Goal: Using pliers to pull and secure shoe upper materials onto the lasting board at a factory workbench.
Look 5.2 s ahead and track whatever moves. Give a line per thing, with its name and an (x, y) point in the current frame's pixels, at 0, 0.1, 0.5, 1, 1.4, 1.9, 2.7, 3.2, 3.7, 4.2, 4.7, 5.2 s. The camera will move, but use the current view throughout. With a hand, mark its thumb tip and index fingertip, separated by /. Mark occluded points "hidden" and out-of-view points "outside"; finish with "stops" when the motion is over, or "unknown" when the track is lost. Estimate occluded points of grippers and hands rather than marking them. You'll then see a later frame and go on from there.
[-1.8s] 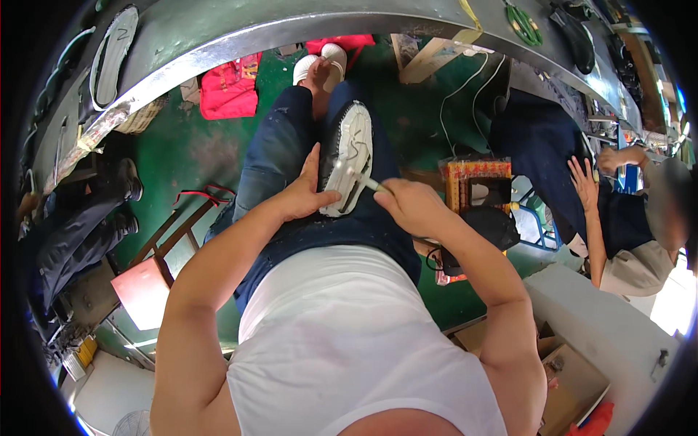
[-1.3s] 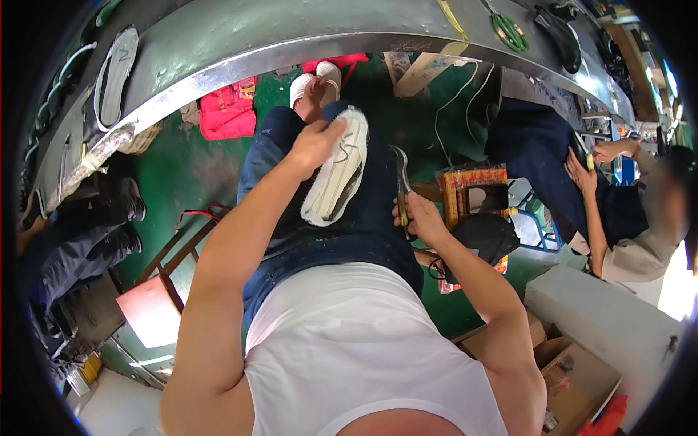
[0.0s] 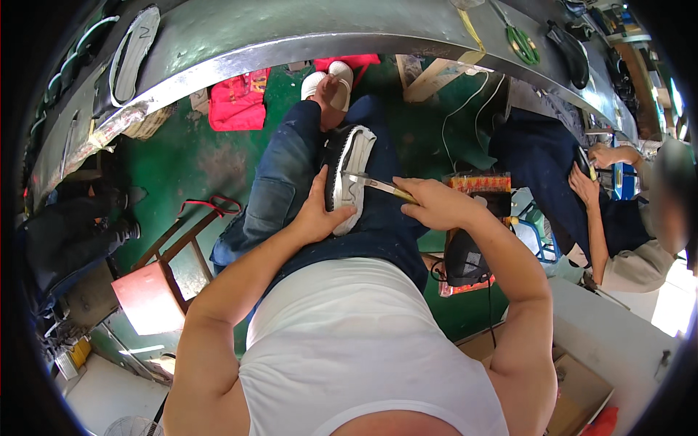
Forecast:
metal lasting pliers with yellowish handles: (382, 186) (376, 185) (357, 188) (356, 183) (368, 178) (388, 163) (350, 174) (350, 173) (383, 116) (342, 147) outside (395, 3)
black shoe on last with white insole: (349, 178) (350, 177) (339, 180) (340, 172) (341, 173) (340, 177) (338, 180) (337, 180) (343, 154) (313, 175) outside outside
left hand: (350, 210)/(320, 165) (347, 208)/(318, 160) (308, 167)/(320, 168) (313, 166)/(312, 156) (321, 171)/(313, 154) (334, 180)/(335, 149) (328, 183)/(309, 163) (332, 185)/(313, 161) (336, 193)/(317, 129) (338, 190)/(316, 163) outside outside
right hand: (405, 206)/(396, 175) (400, 207)/(393, 178) (379, 209)/(382, 198) (384, 200)/(380, 172) (391, 200)/(388, 170) (401, 185)/(402, 180) (364, 191)/(374, 190) (362, 187)/(377, 193) (373, 148)/(361, 152) (336, 177)/(337, 164) (409, 13)/(423, 0) (404, 20)/(420, 5)

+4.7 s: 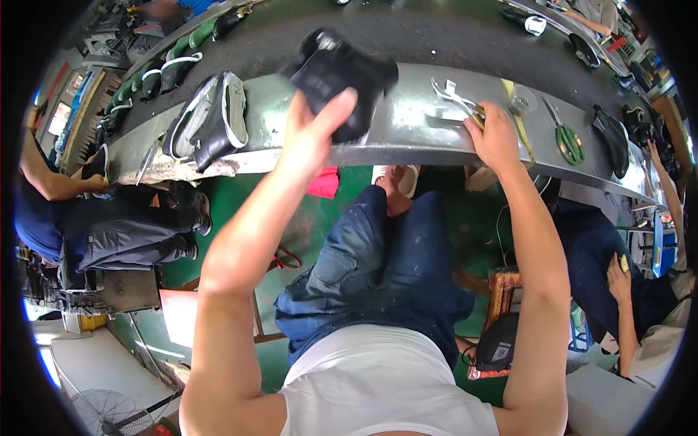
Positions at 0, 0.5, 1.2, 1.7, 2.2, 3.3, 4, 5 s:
metal lasting pliers with yellowish handles: (462, 104) (456, 109) (457, 104) (447, 224) (442, 217) (422, 256) (421, 256) (427, 286)
black shoe on last with white insole: (339, 84) (349, 36) (362, 37) (362, 37) (362, 37) hidden hidden hidden
black shoe on last with white insole: (224, 118) (224, 118) (229, 125) (379, 234) (395, 270) (394, 262) (393, 262) (399, 262)
left hand: (349, 96)/(337, 77) (347, 51)/(325, 30) (229, 83)/(237, 79) (350, 207)/(359, 190) (396, 264)/(391, 229) (394, 229)/(392, 208) (392, 233)/(402, 210) (382, 268)/(394, 232)
right hand: (467, 120)/(480, 106) (463, 127)/(477, 111) (465, 122)/(478, 108) (441, 239)/(433, 247) (431, 229)/(426, 236) (422, 284)/(421, 282) (426, 275)/(431, 266) (435, 313)/(439, 307)

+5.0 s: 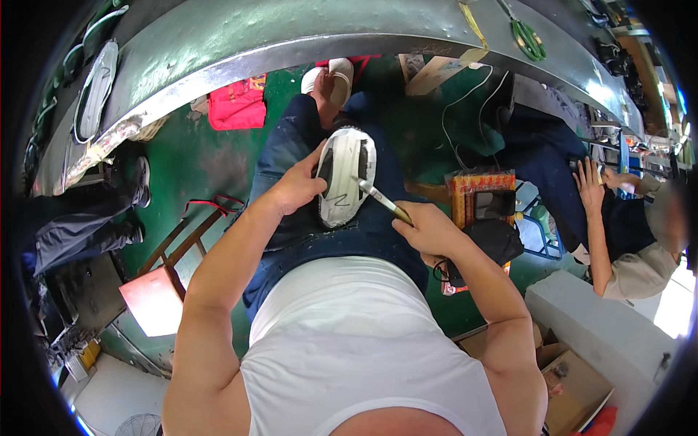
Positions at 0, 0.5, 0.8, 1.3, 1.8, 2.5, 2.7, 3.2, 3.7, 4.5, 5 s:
metal lasting pliers with yellowish handles: (382, 198) (362, 191) (357, 188) (366, 179) (378, 168) (362, 159) (358, 174) (406, 179) (385, 192) (361, 177) (361, 170)
black shoe on last with white insole: (345, 177) (353, 174) (345, 181) (346, 173) (351, 171) (349, 177) (348, 176) (325, 153) (346, 175) (345, 175) (345, 168)
left hand: (326, 187)/(333, 144) (347, 209)/(317, 166) (315, 185)/(319, 174) (317, 171)/(310, 160) (340, 186)/(343, 157) (333, 192)/(315, 161) (335, 196)/(310, 165) (314, 174)/(299, 120) (326, 188)/(327, 170) (319, 170)/(327, 160) (339, 167)/(325, 142)
right hand: (396, 228)/(399, 221) (392, 204)/(385, 175) (391, 208)/(391, 197) (385, 195)/(384, 178) (398, 181)/(401, 174) (375, 177)/(384, 183) (372, 191)/(382, 199) (400, 196)/(394, 199) (397, 221)/(396, 211) (384, 195)/(393, 190) (380, 181)/(391, 174)

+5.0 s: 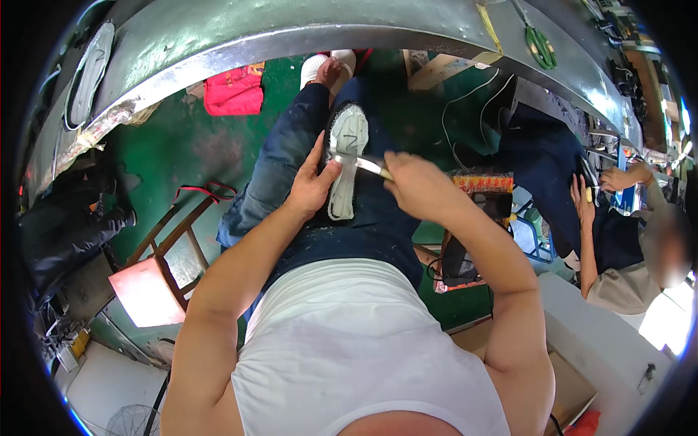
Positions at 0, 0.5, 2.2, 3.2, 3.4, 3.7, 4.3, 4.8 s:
metal lasting pliers with yellowish handles: (363, 165) (366, 154) (366, 125) (361, 179) (356, 188) (359, 182) (389, 165) (404, 130)
black shoe on last with white insole: (346, 161) (344, 163) (349, 165) (346, 163) (346, 164) (348, 166) (344, 159) (325, 101)
left hand: (340, 160)/(326, 133) (338, 166)/(317, 132) (345, 168)/(343, 131) (343, 193)/(320, 145) (343, 193)/(319, 145) (344, 195)/(320, 142) (342, 144)/(337, 136) (288, 96)/(307, 64)
right hand: (382, 178)/(393, 171) (367, 175)/(370, 183) (378, 143)/(389, 163) (370, 195)/(384, 194) (368, 204)/(382, 202) (371, 202)/(383, 201) (391, 176)/(385, 193) (385, 158)/(370, 155)

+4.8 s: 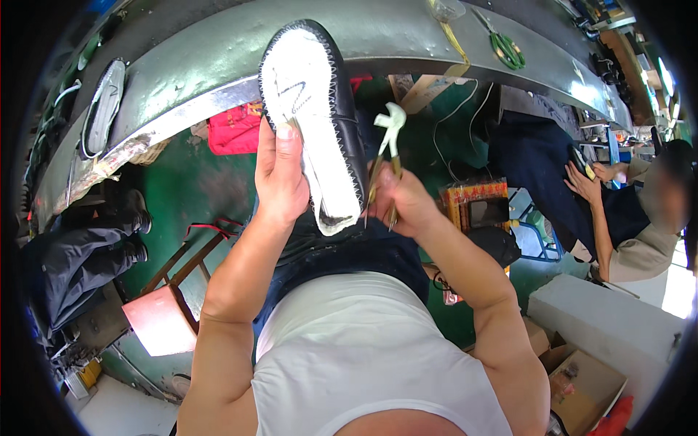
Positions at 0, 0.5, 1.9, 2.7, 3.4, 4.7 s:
metal lasting pliers with yellowish handles: (388, 147) (447, 69) (376, 24) (379, 26) (383, 28) (374, 194)
black shoe on last with white insole: (313, 125) (270, 81) outside outside outside hidden
black shoe on last with white insole: (103, 109) (103, 109) (103, 109) (99, 71) (156, 82) (330, 199)
left hand: (283, 124)/(296, 98) (224, 81)/(291, 67) outside (86, 43)/(78, 64) (160, 94)/(146, 91) (328, 165)/(337, 149)
right hand: (375, 174)/(362, 174) (416, 97)/(392, 89) (367, 44)/(390, 20) (377, 42)/(395, 21) (370, 45)/(392, 21) (373, 214)/(369, 219)

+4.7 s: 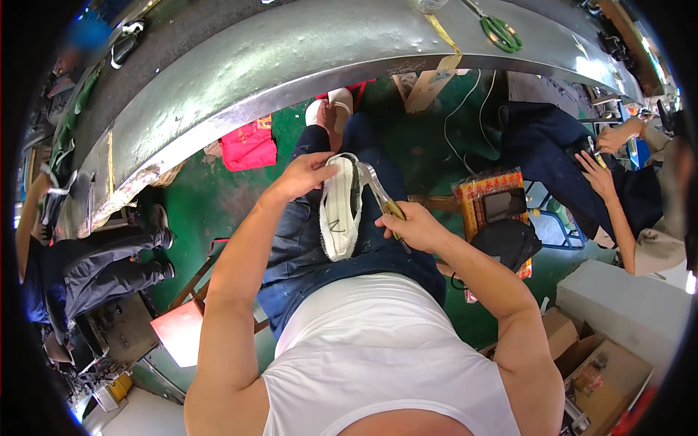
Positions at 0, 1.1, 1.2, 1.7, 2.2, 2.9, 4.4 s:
metal lasting pliers with yellowish handles: (383, 198) (367, 200) (365, 206) (356, 211) (346, 211) (331, 186) (396, 185)
black shoe on last with white insole: (340, 207) (335, 208) (332, 211) (324, 222) (325, 222) (324, 223) (335, 188)
left hand: (335, 174)/(343, 156) (331, 173)/(332, 154) (321, 180)/(317, 153) (313, 194)/(307, 169) (308, 186)/(307, 168) (313, 196)/(309, 168) (318, 142)/(316, 134)
right hand: (383, 219)/(381, 224) (377, 233)/(374, 229) (377, 240)/(373, 235) (361, 233)/(364, 241) (366, 237)/(370, 226) (344, 218)/(351, 212) (389, 206)/(391, 206)

